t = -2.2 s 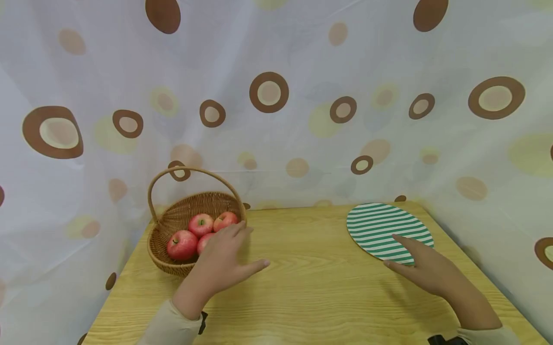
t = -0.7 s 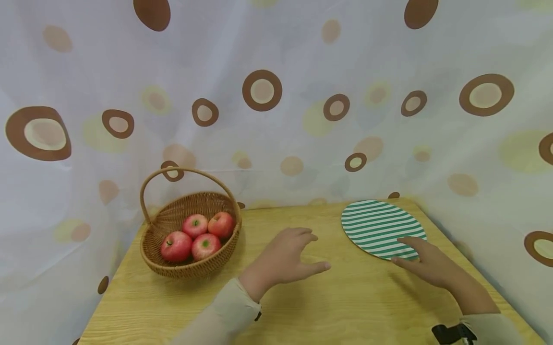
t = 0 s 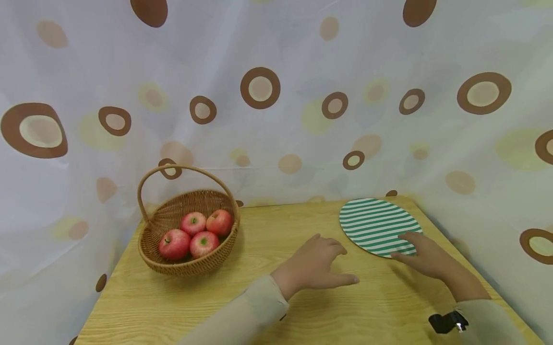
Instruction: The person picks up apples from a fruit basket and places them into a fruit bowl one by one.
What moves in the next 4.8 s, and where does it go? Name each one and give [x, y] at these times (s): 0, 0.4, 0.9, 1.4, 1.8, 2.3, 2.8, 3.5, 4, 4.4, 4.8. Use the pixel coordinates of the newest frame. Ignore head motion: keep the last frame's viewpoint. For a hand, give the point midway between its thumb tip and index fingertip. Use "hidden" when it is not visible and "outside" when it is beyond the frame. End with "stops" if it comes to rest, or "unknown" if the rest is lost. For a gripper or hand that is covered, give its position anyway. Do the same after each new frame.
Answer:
left hand: [356, 263] [368, 265] [375, 261] [376, 262] [377, 260] [374, 257] [371, 254] [381, 250] stops

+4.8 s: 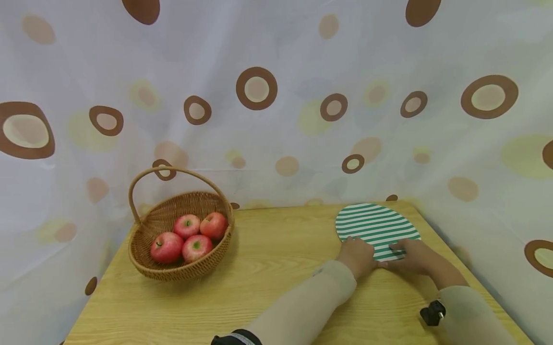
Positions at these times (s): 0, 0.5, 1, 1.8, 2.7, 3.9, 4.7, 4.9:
green and white striped round plate: [378, 234] [376, 235] [374, 238] [372, 240] [366, 243] [358, 249] [353, 255] [351, 257]
left hand: [380, 257] [376, 260] [372, 262] [370, 265] [367, 270] [360, 278] [353, 283] [351, 287]
right hand: [388, 252] [385, 254] [384, 256] [380, 259] [376, 263] [369, 271] [362, 276] [361, 279]

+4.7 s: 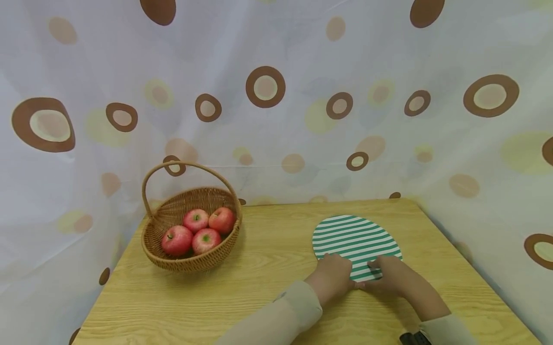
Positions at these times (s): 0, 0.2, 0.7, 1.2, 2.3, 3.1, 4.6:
green and white striped round plate: [357, 249] [355, 251] [350, 257] [346, 262] [336, 272] stops
left hand: [358, 276] [355, 280] [347, 285] [342, 292] [331, 304] [328, 305] [322, 285]
right hand: [366, 270] [365, 272] [364, 277] [358, 283] [346, 296] [344, 299] [341, 286]

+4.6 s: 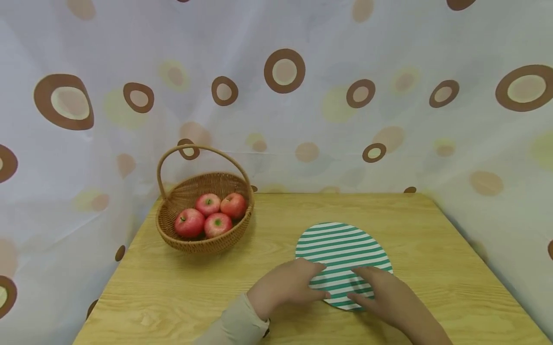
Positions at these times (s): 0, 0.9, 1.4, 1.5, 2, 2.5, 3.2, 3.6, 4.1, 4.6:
left hand: [332, 277] [290, 267] [268, 264] [265, 262] [249, 262] [236, 262] [222, 261] [212, 257] [199, 251] [192, 243]
right hand: [351, 280] [345, 276] [340, 275] [337, 273] [328, 268] [319, 261] [297, 256] [284, 249] [267, 244] [251, 240]

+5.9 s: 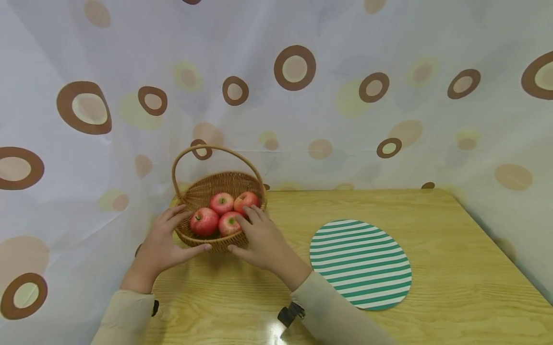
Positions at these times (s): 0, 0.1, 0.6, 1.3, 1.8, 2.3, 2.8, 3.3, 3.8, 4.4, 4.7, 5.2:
left hand: [211, 227] [212, 228] [218, 226] [220, 224] [221, 225] [221, 225] [222, 226] [222, 226] [223, 230] [226, 235] stops

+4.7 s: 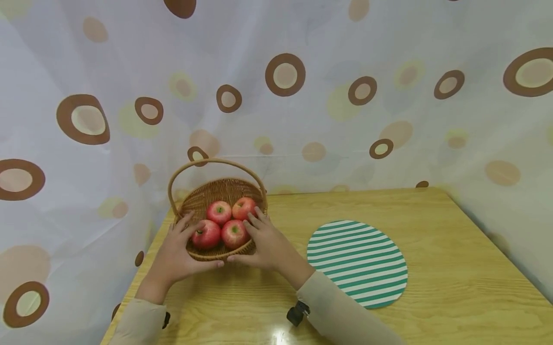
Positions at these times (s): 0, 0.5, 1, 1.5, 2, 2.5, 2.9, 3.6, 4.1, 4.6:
wicker basket of red apples: [219, 220] [223, 223] [227, 227] [231, 232] stops
left hand: [223, 239] [226, 239] [231, 243] [236, 248] [237, 248] [230, 252] [228, 251] stops
right hand: [245, 236] [249, 235] [254, 241] [259, 245] [260, 247] [264, 246] stops

